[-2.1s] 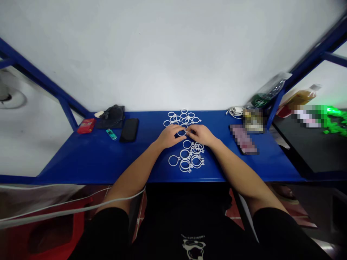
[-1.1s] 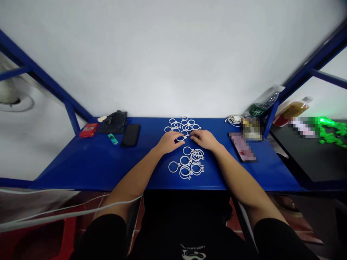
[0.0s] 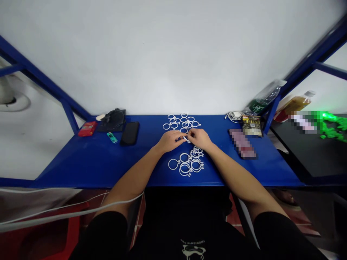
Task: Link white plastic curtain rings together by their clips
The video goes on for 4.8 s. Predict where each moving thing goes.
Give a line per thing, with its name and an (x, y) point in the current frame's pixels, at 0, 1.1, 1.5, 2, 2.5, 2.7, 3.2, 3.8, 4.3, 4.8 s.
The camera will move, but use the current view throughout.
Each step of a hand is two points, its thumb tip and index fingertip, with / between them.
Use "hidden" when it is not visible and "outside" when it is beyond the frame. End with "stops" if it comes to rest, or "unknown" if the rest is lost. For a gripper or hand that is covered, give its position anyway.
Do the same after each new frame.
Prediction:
white plastic curtain ring: (187, 139) (181, 136) (186, 132) (183, 131) stops
white plastic curtain ring: (184, 157) (184, 157) (184, 157) (184, 157) (184, 150) (182, 146) (182, 141) (183, 139) (179, 138) (167, 133)
left hand: (185, 140)/(187, 136) (184, 138)/(185, 132) (183, 138)/(185, 132) (188, 156)/(189, 143) (187, 148)/(188, 141) (187, 151)/(186, 145) (183, 136)/(181, 140) (183, 136)/(184, 139) (181, 134)/(181, 135) (167, 129)/(166, 131)
right hand: (188, 136)/(189, 138) (186, 136)/(184, 138) (192, 133)/(191, 133) (192, 133)/(190, 129) (192, 131)/(190, 131) (190, 133)/(188, 133) (188, 136)/(183, 135) (185, 136)/(184, 137) (188, 132)/(184, 131) (184, 153)/(185, 145)

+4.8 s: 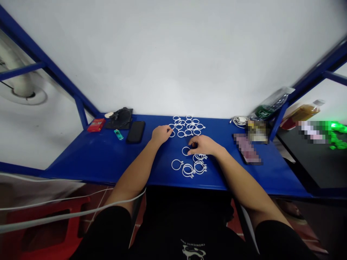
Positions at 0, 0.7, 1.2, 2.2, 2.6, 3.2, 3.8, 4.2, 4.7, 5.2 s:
white plastic curtain ring: (187, 151) (186, 140) (184, 138) (180, 133) hidden hidden hidden hidden hidden hidden
white plastic curtain ring: hidden hidden hidden (198, 148) (195, 137) (190, 138) (182, 139) (175, 133) (163, 119) (165, 119)
white plastic curtain ring: hidden hidden hidden (195, 151) (195, 151) (195, 151) (195, 151) (194, 148) (194, 147) (193, 139)
left hand: (172, 129)/(171, 132) (184, 134)/(184, 129) (189, 140)/(191, 135) (181, 137)/(180, 130) (184, 135)/(184, 130) (186, 137)/(188, 137) (179, 138)/(182, 136) (170, 134)/(173, 133) (165, 126)/(164, 122) (182, 133)/(183, 128)
right hand: (188, 154)/(189, 147) (191, 141)/(190, 140) (190, 138)/(188, 140) (198, 145)/(198, 144) (196, 134)/(197, 135) (192, 136)/(192, 136) (193, 142)/(194, 139) (193, 147)/(194, 144) (194, 143)/(195, 144) (194, 137)/(194, 138)

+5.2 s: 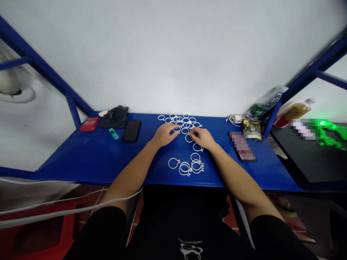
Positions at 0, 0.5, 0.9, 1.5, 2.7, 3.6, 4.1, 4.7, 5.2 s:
white plastic curtain ring: (189, 137) (185, 130) (183, 132) (179, 136) hidden hidden hidden hidden hidden
white plastic curtain ring: (197, 147) (197, 147) (197, 147) (197, 147) (184, 142) (176, 137) (170, 130) (160, 124) (159, 122)
white plastic curtain ring: (195, 157) (195, 157) (195, 157) (195, 157) (195, 157) (195, 157) (191, 146) (191, 143) (190, 143)
left hand: (178, 131)/(180, 126) (183, 134)/(183, 134) (185, 135)/(185, 131) (180, 138)/(180, 136) (185, 140)/(187, 134) (179, 139)/(182, 136) (174, 134)/(175, 125) (164, 124)/(162, 121) (166, 123)/(162, 118)
right hand: (190, 135)/(191, 136) (189, 131)/(188, 128) (188, 134)/(187, 134) (193, 131)/(196, 134) (191, 142)/(189, 141) (187, 143)/(188, 141) (191, 144)/(193, 144) (192, 139)/(190, 141) (188, 143)/(185, 139)

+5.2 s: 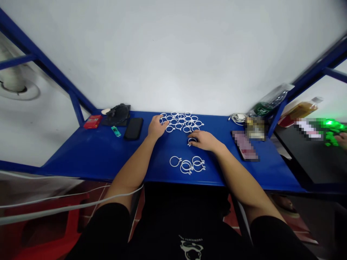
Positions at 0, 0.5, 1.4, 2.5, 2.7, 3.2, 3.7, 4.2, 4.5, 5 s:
white plastic curtain ring: (192, 142) (189, 139) (188, 135) (202, 128) (203, 129) (207, 130) stops
white plastic curtain ring: (175, 161) (175, 161) (175, 161) (181, 146) (180, 144) (183, 136) (184, 137) (178, 132) (178, 133) hidden
white plastic curtain ring: (197, 160) (197, 160) (197, 160) (197, 160) (197, 160) (197, 160) (197, 160) (197, 160) (197, 160) (193, 154)
left hand: (168, 122)/(164, 116) (185, 138)/(186, 135) (187, 138)/(187, 140) (182, 144)/(182, 145) (182, 141)/(183, 141) (186, 134)/(188, 135) (186, 135)/(187, 136) (180, 134)/(182, 132) (181, 137)/(182, 133) (184, 137)/(185, 135)
right hand: (190, 142)/(187, 138) (191, 142)/(188, 142) (189, 138)/(189, 140) (197, 128)/(197, 129) (191, 134)/(190, 134) (188, 136)/(187, 136) (187, 136)/(186, 137) (190, 146)/(191, 142) (192, 156)/(190, 149) (191, 155)/(195, 153)

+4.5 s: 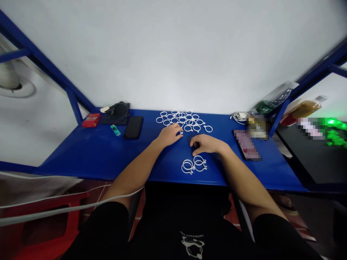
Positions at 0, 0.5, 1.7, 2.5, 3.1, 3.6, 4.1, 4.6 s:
white plastic curtain ring: (198, 160) (194, 154) (187, 133) (181, 128) (176, 125) hidden hidden hidden
white plastic curtain ring: (187, 164) (187, 164) (187, 164) (187, 164) (187, 162) (188, 141) (190, 134) (189, 133)
white plastic curtain ring: (186, 168) (186, 168) (186, 168) (186, 168) (186, 168) (185, 148) stops
left hand: (182, 135)/(183, 132) (184, 136)/(186, 134) (186, 133)/(187, 134) (183, 127)/(183, 127) (179, 125)/(179, 122) (186, 132)/(186, 130) (189, 134)/(190, 131) (187, 133)/(189, 131)
right hand: (193, 155)/(191, 148) (192, 154)/(195, 152) (188, 135)/(186, 133) (190, 133)/(188, 124) (183, 160)/(181, 153) (190, 139)/(190, 140) (192, 133)/(194, 135) (192, 132)/(194, 134)

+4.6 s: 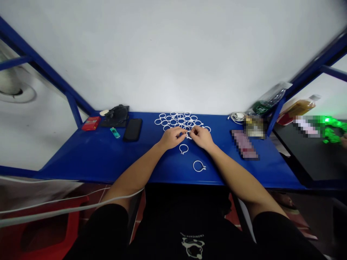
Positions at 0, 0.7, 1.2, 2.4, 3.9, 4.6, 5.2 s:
white plastic curtain ring: (188, 134) (187, 132) (185, 132) (164, 129) (164, 129) (164, 129) hidden
white plastic curtain ring: (184, 149) (184, 149) (184, 149) (184, 134) (196, 127) hidden hidden
white plastic curtain ring: (198, 166) (198, 166) (198, 166) (198, 166) (186, 136) (186, 136) (189, 134)
left hand: (186, 134)/(188, 132) (186, 133)/(188, 132) (185, 132)/(186, 132) (187, 135)/(187, 131) (186, 131)/(185, 136) (185, 133)/(186, 135) (181, 127)/(180, 125)
right hand: (191, 133)/(192, 135) (188, 133)/(187, 133) (188, 132)/(185, 132) (188, 134)/(185, 134) (198, 125)/(197, 125) (188, 133)/(184, 133) (196, 126)/(195, 126)

